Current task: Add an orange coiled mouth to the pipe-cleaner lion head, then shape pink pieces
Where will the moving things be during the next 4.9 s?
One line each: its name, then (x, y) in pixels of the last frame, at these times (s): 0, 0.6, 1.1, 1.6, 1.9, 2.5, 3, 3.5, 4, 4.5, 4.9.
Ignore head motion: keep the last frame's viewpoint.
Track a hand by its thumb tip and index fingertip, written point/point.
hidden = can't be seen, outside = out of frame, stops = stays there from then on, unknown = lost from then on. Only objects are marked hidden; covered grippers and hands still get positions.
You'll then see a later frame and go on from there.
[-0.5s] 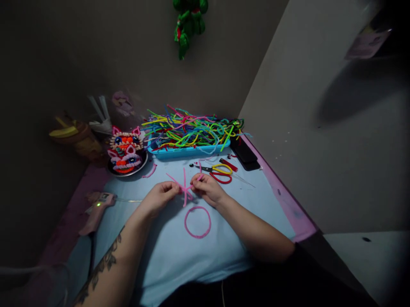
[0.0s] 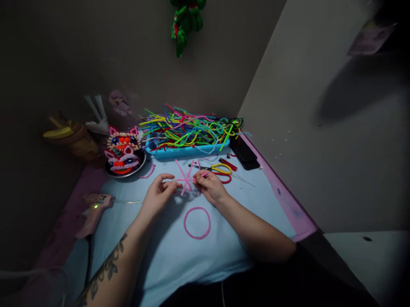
pink pipe-cleaner star: (186, 181) (180, 184) (174, 184) (182, 188) (176, 186) (179, 187) (183, 181) (183, 186) (178, 187) (176, 184) (184, 180)
left hand: (180, 182)/(174, 180) (182, 184)/(173, 173) (176, 181)/(165, 171) (182, 186)/(172, 178) (176, 184)/(170, 178) (180, 189)/(174, 176) (179, 183)/(166, 169) (184, 186)/(171, 174) (178, 185)/(172, 177) (177, 185)/(166, 170) (177, 184)/(161, 166)
right hand: (196, 177)/(195, 177) (181, 197)/(184, 195) (188, 192)/(183, 184) (186, 192)/(186, 192) (193, 192)/(193, 192) (188, 188)/(186, 186) (189, 183)/(189, 185) (182, 191)/(184, 191) (193, 193)/(194, 193) (194, 182)/(192, 173) (192, 180)/(192, 183)

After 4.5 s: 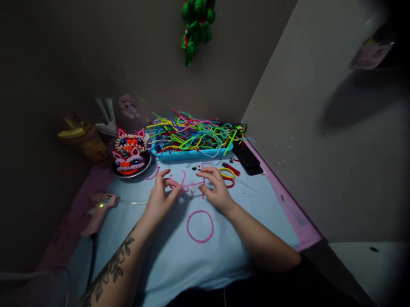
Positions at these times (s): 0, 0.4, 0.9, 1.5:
pink pipe-cleaner star: (181, 186) (189, 182) (187, 187) (178, 185)
left hand: (182, 186)/(172, 172) (182, 186)/(167, 168) (189, 187)/(175, 175) (180, 182)/(178, 180)
right hand: (199, 184)/(197, 176) (197, 182)/(197, 186) (188, 191)/(190, 193) (207, 188)/(206, 189)

